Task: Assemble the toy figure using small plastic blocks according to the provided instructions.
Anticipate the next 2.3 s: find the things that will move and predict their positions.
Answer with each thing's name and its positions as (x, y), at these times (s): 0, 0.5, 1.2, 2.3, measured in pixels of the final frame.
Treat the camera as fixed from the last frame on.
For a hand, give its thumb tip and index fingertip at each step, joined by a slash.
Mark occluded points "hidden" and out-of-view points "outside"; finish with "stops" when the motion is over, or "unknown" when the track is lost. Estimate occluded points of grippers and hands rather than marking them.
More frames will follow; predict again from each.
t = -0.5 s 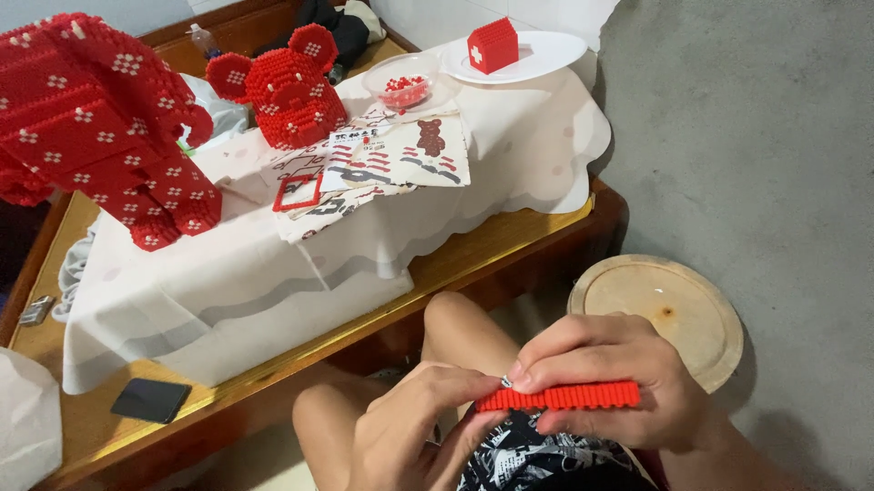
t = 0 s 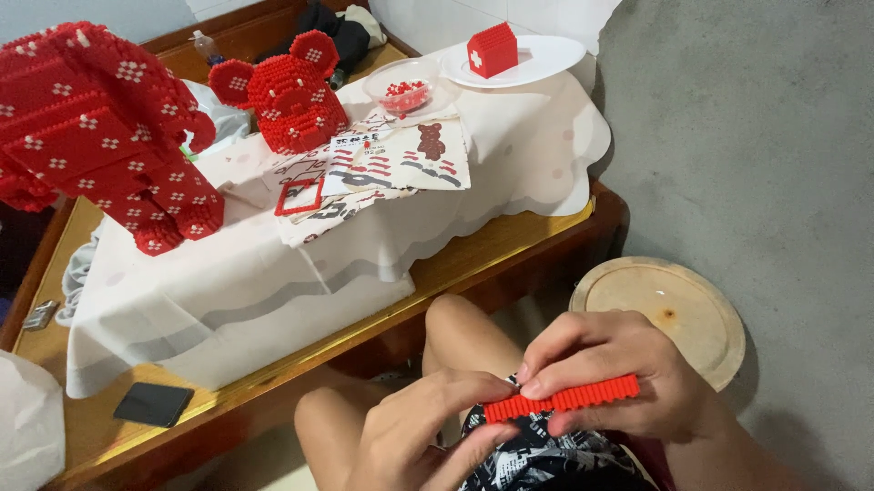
flat red block assembly: (567, 397) (532, 358) (451, 338) (479, 273)
left hand: (513, 429)/(506, 393) (470, 356)/(472, 351) (393, 328)/(405, 315) (284, 157)/(292, 152)
right hand: (549, 426)/(527, 394) (519, 392)/(490, 383) (445, 365)/(442, 366) (469, 281)/(462, 287)

